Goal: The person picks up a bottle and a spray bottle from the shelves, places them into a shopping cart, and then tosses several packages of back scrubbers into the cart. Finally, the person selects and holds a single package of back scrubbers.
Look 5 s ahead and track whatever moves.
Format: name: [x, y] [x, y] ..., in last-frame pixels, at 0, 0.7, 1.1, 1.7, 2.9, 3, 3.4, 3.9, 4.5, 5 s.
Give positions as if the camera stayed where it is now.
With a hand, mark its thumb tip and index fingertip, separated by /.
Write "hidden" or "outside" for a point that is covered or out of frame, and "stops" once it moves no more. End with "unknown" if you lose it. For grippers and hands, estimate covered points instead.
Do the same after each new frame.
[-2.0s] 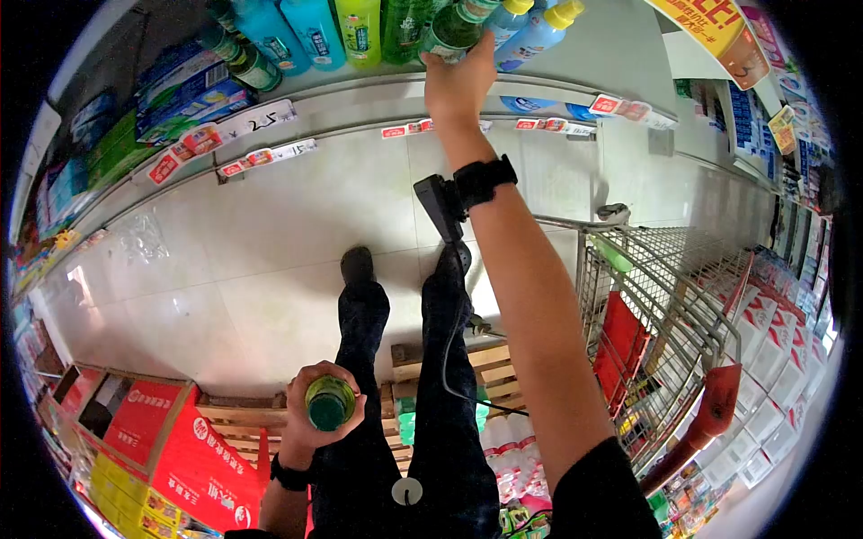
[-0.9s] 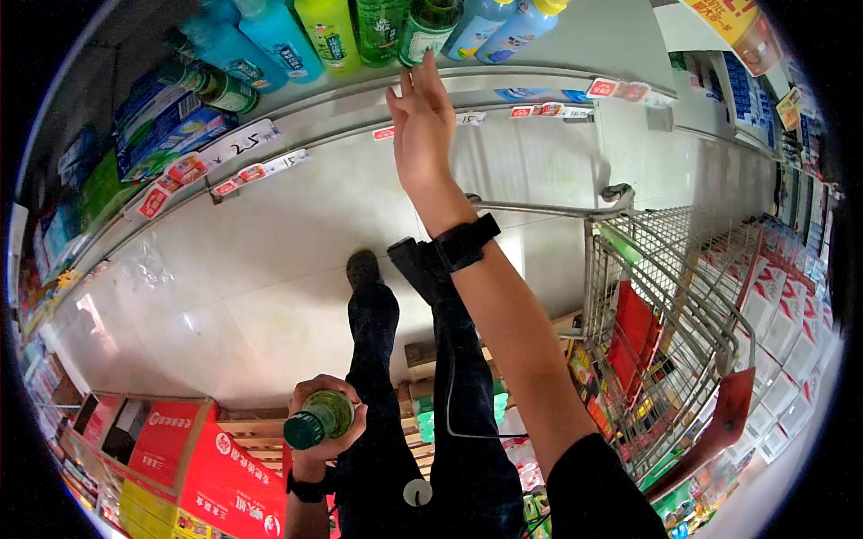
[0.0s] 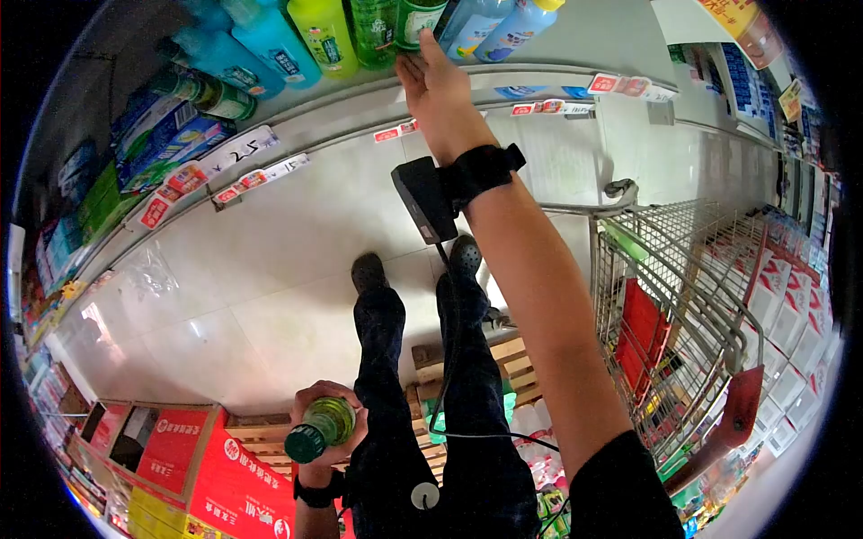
green glass bottle with dark green cap: [421, 20] [417, 18] [418, 11] [417, 7] outside outside outside outside hidden hidden
green glass bottle with dark green cap: [321, 429] [323, 423] [321, 419] [328, 418] [320, 239] [340, 218] [370, 143] outside outside [425, 22]
left hand: [368, 411]/[335, 389] [371, 412]/[336, 390] [367, 406]/[335, 385] [372, 406]/[341, 386] [384, 250]/[354, 217] [385, 237]/[351, 201] [428, 168]/[388, 125] [438, 148]/[413, 95] [444, 138]/[433, 100] [389, 212]/[385, 157]
right hand: [427, 32]/[416, 40] [419, 19]/[417, 36] [406, 23]/[410, 34] [414, 13]/[413, 28] [394, 239]/[401, 171] [377, 253]/[389, 186] [409, 166]/[452, 107] [414, 39]/[470, 10] [421, 27]/[478, 1] outside

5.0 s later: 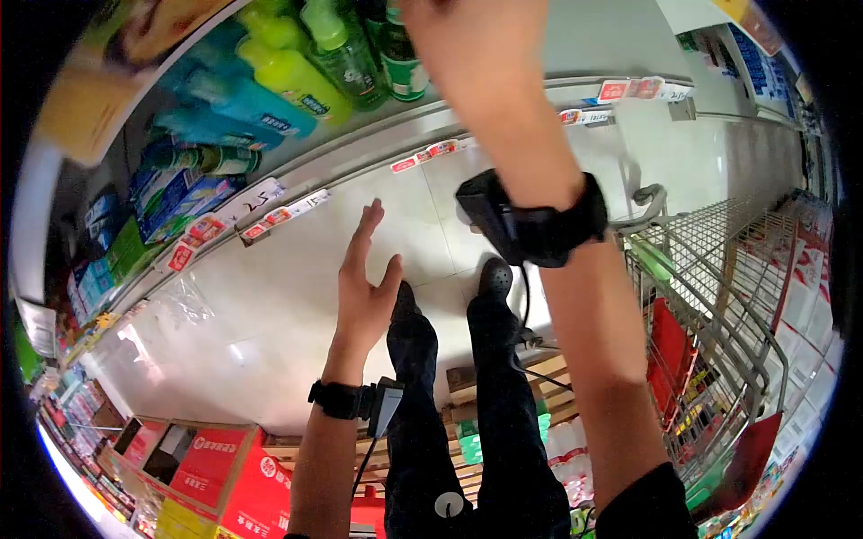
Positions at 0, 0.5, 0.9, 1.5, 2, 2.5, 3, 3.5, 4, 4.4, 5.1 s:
clear spray bottle with light green cap: [650, 259] [650, 259] [650, 259] [650, 259] [650, 259] [649, 268] [697, 307] [741, 352] hidden hidden hidden
wire shopping cart with red handle: [708, 310] [708, 310] [708, 310] [708, 310] [719, 324] [736, 323] [750, 326] [766, 352] [756, 406] stops
left hand: [392, 259]/[381, 206] [363, 310]/[357, 277] [370, 325]/[367, 296] outside [653, 526]/[668, 519] [645, 528]/[659, 516] [651, 530]/[665, 520] [656, 528]/[669, 523] unknown

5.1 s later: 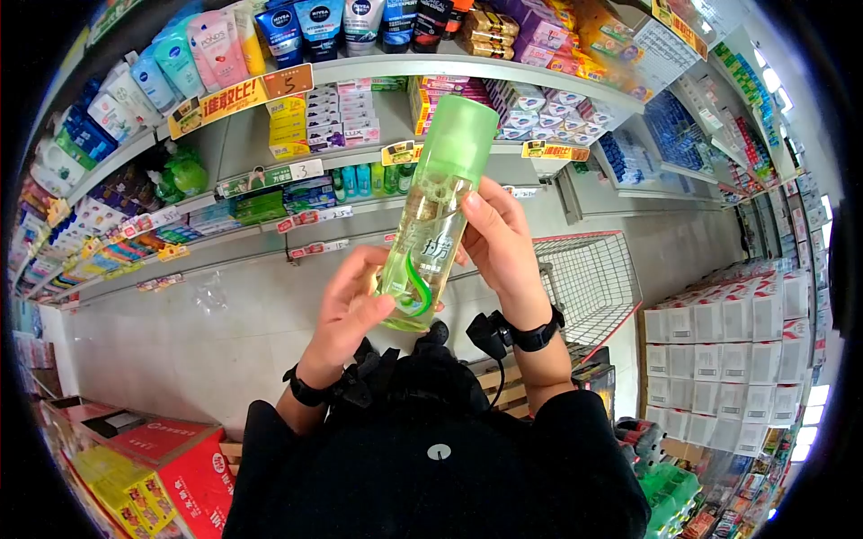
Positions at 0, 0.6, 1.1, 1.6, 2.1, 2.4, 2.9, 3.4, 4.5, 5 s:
clear spray bottle with light green cap: [437, 213] [444, 204] [449, 210] [417, 243] [213, 269] [162, 292] [101, 252] [84, 211] [73, 198] [68, 212]
wire shopping cart with red handle: [573, 296] [573, 296] [573, 296] [573, 296] [560, 293] [555, 293] [535, 277] [487, 306] [344, 269] [132, 250]
left hand: [389, 298]/[399, 261] [397, 297]/[404, 236] [416, 299]/[409, 249] [369, 325]/[357, 285] [204, 332]/[188, 309] [158, 329]/[153, 315] [102, 256]/[92, 242] [82, 222]/[74, 206] [67, 214]/[63, 201] [62, 230]/[59, 217]
right hand: [464, 194]/[435, 180] [484, 176]/[446, 167] [474, 197]/[448, 176] [446, 230]/[446, 210] [528, 298]/[528, 313] [504, 310]/[518, 315] [497, 299]/[511, 308] [433, 339]/[446, 346] [294, 361]/[300, 362] [76, 206]/[73, 201]

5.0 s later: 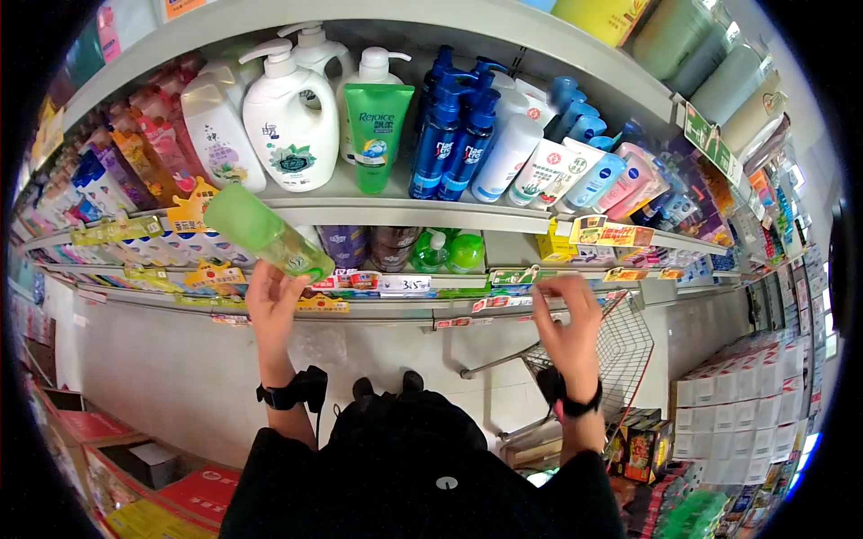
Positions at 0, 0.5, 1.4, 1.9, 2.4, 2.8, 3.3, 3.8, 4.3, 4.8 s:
clear spray bottle with light green cap: [268, 233] [216, 313] [298, 208] [396, 142] stops
wire shopping cart with red handle: [604, 357] [604, 357] [604, 357] [604, 357] [604, 357] [604, 357] [604, 357] [599, 371] [609, 380] [596, 388]
green Rejoice tube: [376, 135] [371, 137] [338, 148] [343, 136] stops
left hand: [303, 278]/[286, 246] [245, 346]/[225, 316] [316, 274]/[304, 240] [386, 191]/[374, 166] [388, 213]/[376, 181] [353, 214]/[337, 188] [348, 195]/[327, 179] [356, 203]/[332, 187] [459, 382]/[459, 365] [495, 395]/[517, 383]
right hand: [537, 296]/[544, 288] [385, 92]/[381, 93] [335, 142]/[341, 106] [399, 137]/[395, 96] [400, 122]/[392, 97] [447, 179]/[464, 157] [549, 373]/[555, 369] [555, 429]/[574, 416] [570, 437]/[573, 438] [521, 437]/[525, 440]

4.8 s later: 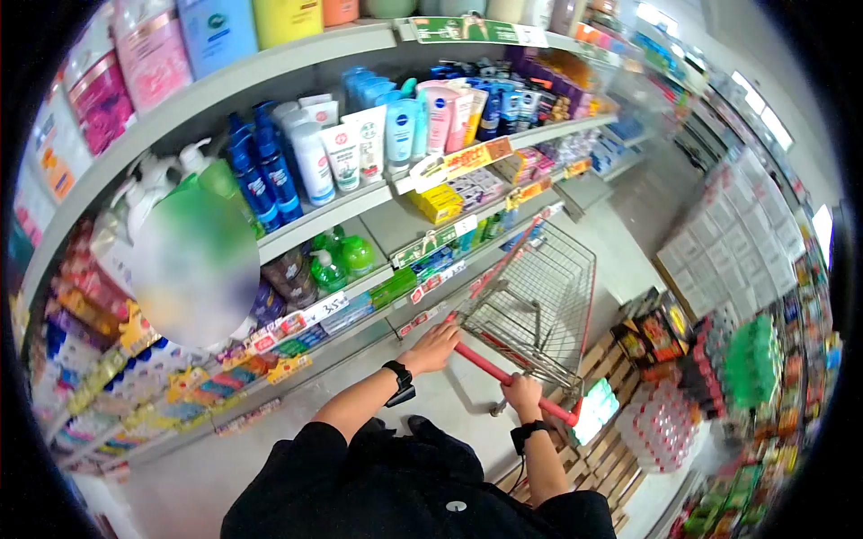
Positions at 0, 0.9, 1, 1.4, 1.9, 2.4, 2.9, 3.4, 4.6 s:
wire shopping cart with red handle: [535, 299] [414, 366] [403, 377] [365, 452] [291, 481] [249, 538] outside outside hidden
left hand: [448, 357]/[459, 336] [334, 410]/[335, 405] [326, 416]/[328, 409] [289, 448]/[289, 443] [242, 461]/[245, 457] [216, 485]/[219, 481] [190, 509]/[190, 504] [160, 512]/[162, 510] [113, 510]/[114, 508]
right hand: [503, 382]/[512, 383] [433, 473]/[440, 476] [426, 480]/[433, 483] [385, 516]/[390, 518] outside outside outside outside unknown

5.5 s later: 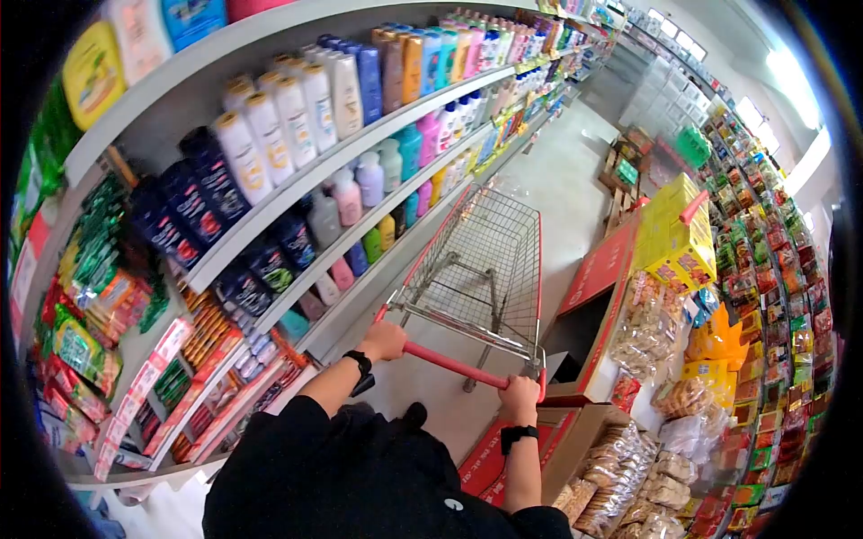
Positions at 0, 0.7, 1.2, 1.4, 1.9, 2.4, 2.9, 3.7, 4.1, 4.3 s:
wire shopping cart with red handle: [479, 274] [362, 347] [323, 415] [310, 439] [261, 491] [228, 530] outside outside outside outside
left hand: [397, 349]/[394, 345] [287, 411]/[286, 409] [259, 466]/[258, 459] [254, 488]/[250, 480] [220, 518]/[220, 514] [197, 538]/[198, 536] outside outside unknown
right hand: [503, 385]/[510, 386] [394, 465]/[407, 465] [363, 512]/[372, 511] [353, 532]/[362, 531] outside outside outside outside outside unknown

